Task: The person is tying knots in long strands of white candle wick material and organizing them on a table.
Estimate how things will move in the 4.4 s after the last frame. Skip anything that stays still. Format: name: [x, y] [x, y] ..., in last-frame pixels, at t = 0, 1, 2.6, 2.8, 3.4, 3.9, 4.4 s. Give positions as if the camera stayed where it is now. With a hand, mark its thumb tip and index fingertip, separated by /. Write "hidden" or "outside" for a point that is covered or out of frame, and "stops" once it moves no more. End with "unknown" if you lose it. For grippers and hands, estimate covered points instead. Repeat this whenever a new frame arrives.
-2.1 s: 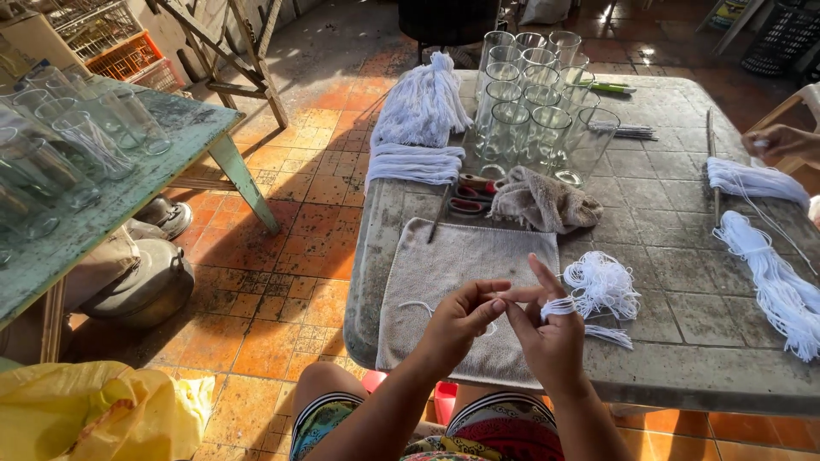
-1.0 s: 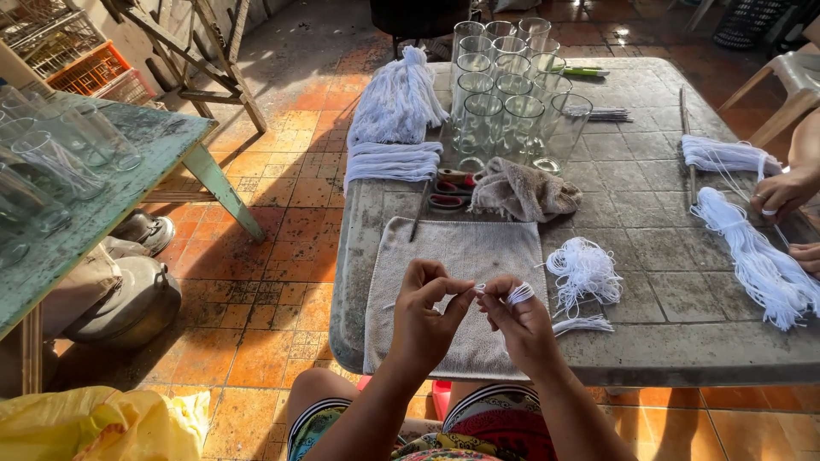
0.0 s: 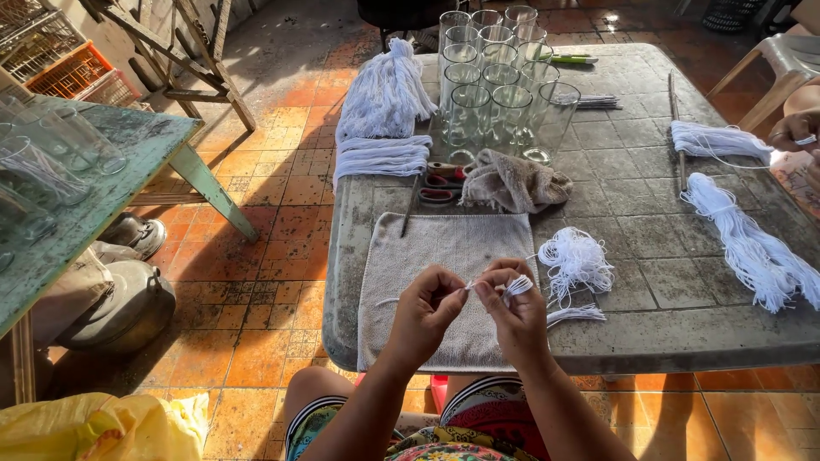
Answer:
bundle of knotted white wicks: [519, 287] [792, 316] [660, 271] [562, 266] [496, 270] [525, 288] [542, 265]
white wick strand: hidden hidden [305, 292] [380, 288] [455, 241] [429, 294] [487, 269]
left hand: [467, 291]/[465, 291] [488, 269]/[488, 264] [224, 173]/[217, 179] [493, 263]/[493, 257] [450, 248]/[451, 248] [353, 234]/[349, 231] [477, 281]/[479, 287]
right hand: [481, 285]/[476, 289] outside [611, 269]/[653, 220] [536, 274]/[530, 246] [462, 300]/[458, 256] [498, 302]/[498, 300] [511, 270]/[506, 274]

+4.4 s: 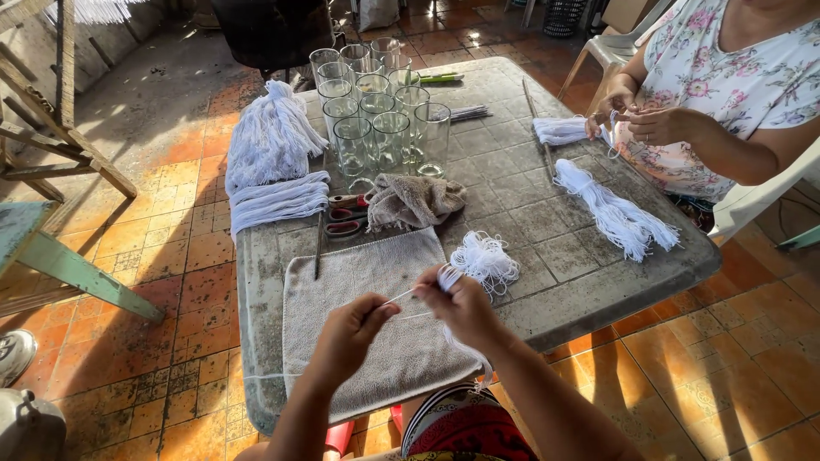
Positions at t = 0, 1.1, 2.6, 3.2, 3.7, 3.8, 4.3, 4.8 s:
bundle of knotted white wicks: [448, 280] [535, 266] [456, 310] [453, 320] [417, 337] [428, 323] [454, 306] [448, 323]
white wick strand: [400, 297] [394, 307] [386, 327] [396, 329] [327, 347] [395, 314] [416, 319] [423, 309]
left hand: [393, 312]/[396, 317] [309, 323]/[307, 326] [366, 311]/[374, 294] [396, 333]/[396, 333] [412, 339]/[413, 339] [397, 321]/[397, 322] [411, 326]/[408, 325] [418, 316]/[416, 312]
right hand: [421, 293]/[419, 297] [513, 259]/[508, 254] [416, 323]/[415, 297] [405, 328]/[407, 295] [403, 334]/[395, 331] [406, 324]/[403, 319] [422, 309]/[418, 310] [450, 297]/[449, 312]

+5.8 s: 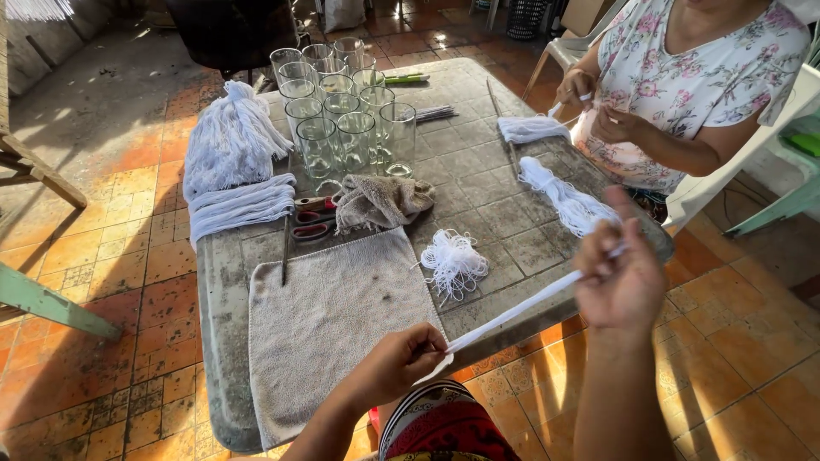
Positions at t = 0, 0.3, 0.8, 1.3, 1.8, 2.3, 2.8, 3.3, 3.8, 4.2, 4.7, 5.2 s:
bundle of knotted white wicks: [545, 295] [623, 249] [486, 259] [486, 264] [490, 260] [388, 306] [396, 310] [489, 299] [491, 301] [491, 299] [525, 276] [415, 315]
white wick strand: hidden hidden hidden [350, 236] [185, 321] [259, 295] [291, 338] [369, 315] [371, 318] [364, 321] [378, 293] [317, 346]
left hand: [437, 357]/[441, 358] [427, 310]/[429, 310] [450, 265]/[441, 267] [254, 224]/[257, 231] [26, 283]/[31, 278] [357, 323]/[357, 325] [388, 326]/[390, 277] [263, 330]/[262, 333] [278, 328]/[275, 326] [279, 339]/[277, 340] [279, 336]/[274, 333] [387, 316]/[391, 291]
right hand: [632, 221]/[620, 190] [596, 232]/[658, 196] [455, 275]/[464, 227] [462, 271]/[461, 259] [464, 270]/[470, 249] [369, 338]/[353, 312] [372, 328]/[368, 321] [462, 273]/[460, 273] [467, 268]/[464, 270] [467, 270]/[465, 274] [521, 246]/[521, 244] [382, 317]/[385, 317]

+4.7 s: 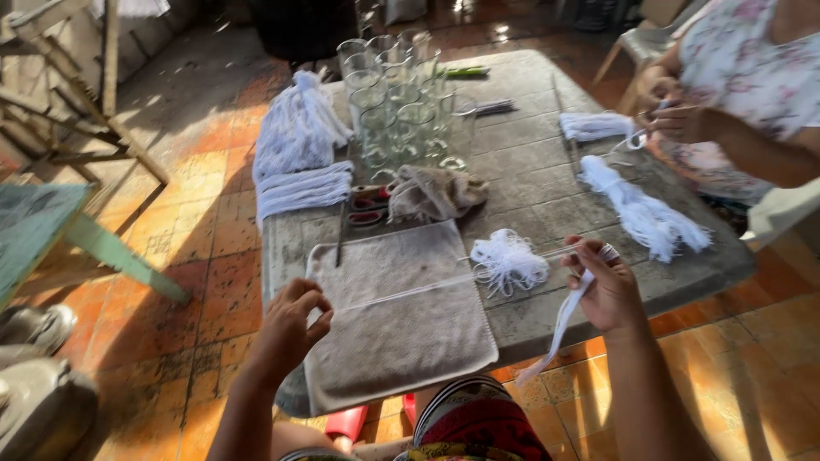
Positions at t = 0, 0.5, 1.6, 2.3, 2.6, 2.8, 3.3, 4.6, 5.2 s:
bundle of knotted white wicks: [583, 284] [467, 311] [463, 327] [474, 325] [470, 321] [460, 337] [683, 295] [564, 258] [445, 299]
white wick strand: [429, 287] [370, 330] [430, 306] [437, 302] [445, 303] [423, 312] hidden hidden hidden
white wick strand: hidden hidden hidden hidden hidden hidden hidden [218, 387] [413, 268]
left hand: [334, 318]/[329, 314] [439, 310]/[444, 285] [427, 308]/[428, 306] [435, 309]/[434, 315] [438, 312]/[438, 310] [444, 309]/[446, 305] [468, 282]/[468, 278] [19, 254]/[31, 245] [428, 250]/[424, 245]
right hand: [581, 252]/[581, 250] [434, 309]/[437, 310] [436, 315]/[441, 317] [446, 310]/[446, 306] [473, 288]/[466, 295] [443, 356]/[433, 336] [705, 236]/[784, 204] [529, 257]/[539, 233] [423, 302]/[406, 284]

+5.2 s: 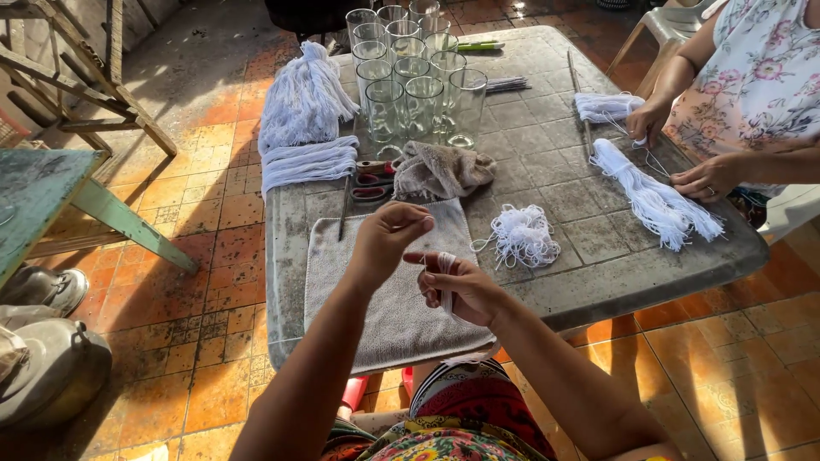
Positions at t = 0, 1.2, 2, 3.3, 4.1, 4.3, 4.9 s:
bundle of knotted white wicks: [447, 275] [540, 273] [555, 282] [550, 281] [549, 281] [568, 272] [460, 279]
white wick strand: [416, 243] [412, 283] [423, 271] [426, 281] [431, 280] [422, 269] [417, 294]
left hand: [432, 225]/[429, 220] [334, 271]/[336, 273] [367, 268]/[366, 267] [348, 297]/[348, 298] [357, 303]/[351, 307] [342, 297]/[338, 300] [421, 272]/[431, 260]
right hand: [425, 278]/[409, 259] [524, 231]/[522, 236] [564, 226]/[563, 236] [533, 233]/[532, 241] [540, 226]/[537, 240] [571, 223]/[565, 230] [433, 292]/[435, 284]

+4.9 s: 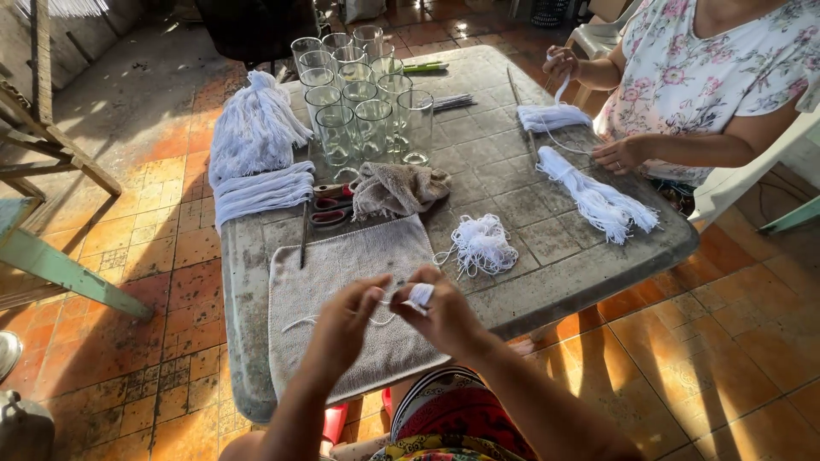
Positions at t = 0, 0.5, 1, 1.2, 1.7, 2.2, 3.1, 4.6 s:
bundle of knotted white wicks: [420, 296] [433, 293] [421, 316] [430, 310] [433, 303] [423, 313] [552, 223] [429, 277]
white wick strand: [379, 316] [388, 306] [385, 292] [391, 287] [396, 300] [395, 304] hidden hidden
left hand: [381, 294]/[391, 281] [389, 308]/[388, 308] [393, 293]/[394, 290] [387, 290]/[386, 285] [393, 306]/[393, 308] [397, 303]/[396, 298] [438, 269]/[438, 266] [395, 267]/[399, 273]
right hand: [395, 312]/[396, 304] [397, 301]/[398, 300] [398, 298]/[397, 298] [403, 297]/[400, 296] [400, 298]/[401, 296] [422, 284]/[423, 300] [506, 225]/[511, 212] [400, 292]/[392, 277]

